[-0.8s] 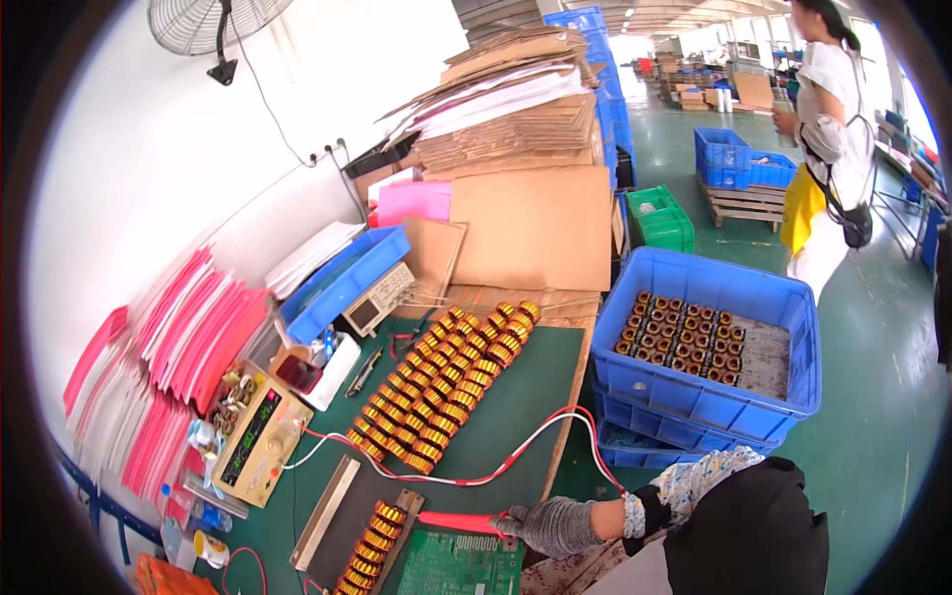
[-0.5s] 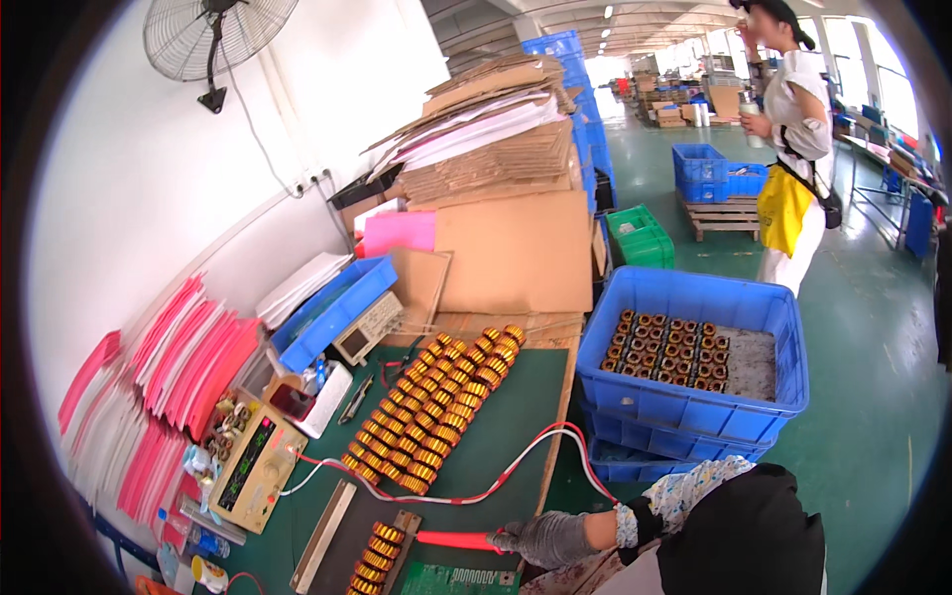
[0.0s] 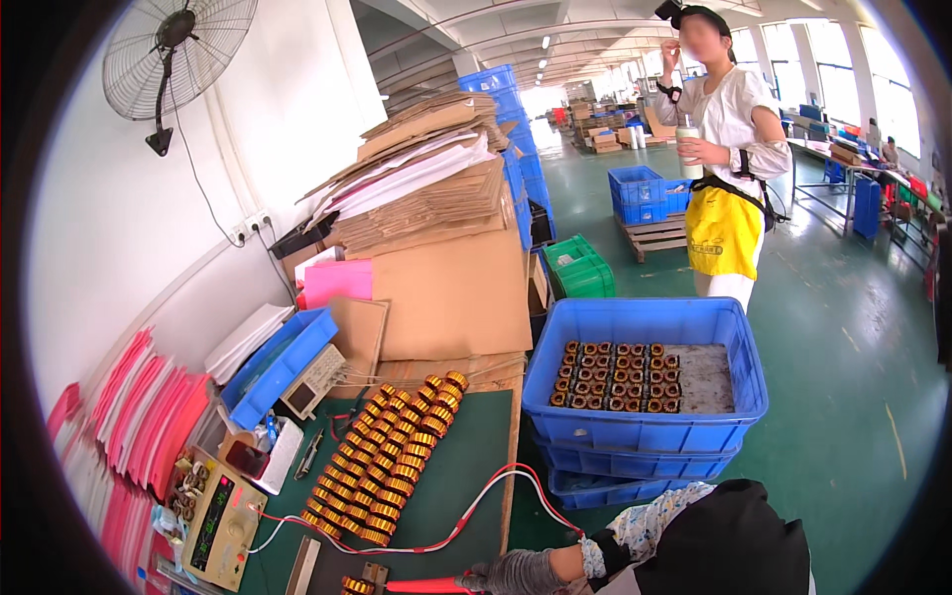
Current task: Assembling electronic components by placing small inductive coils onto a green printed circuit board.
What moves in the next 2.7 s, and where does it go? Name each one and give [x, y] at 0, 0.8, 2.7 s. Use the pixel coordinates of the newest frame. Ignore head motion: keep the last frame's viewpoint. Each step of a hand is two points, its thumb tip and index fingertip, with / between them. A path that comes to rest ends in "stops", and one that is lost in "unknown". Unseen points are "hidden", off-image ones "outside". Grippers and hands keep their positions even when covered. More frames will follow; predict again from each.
red test probe with cable: [430, 586] [438, 580] [349, 546]
right hand: [495, 591]/[464, 580] outside/[469, 567] [387, 586]/[359, 571]

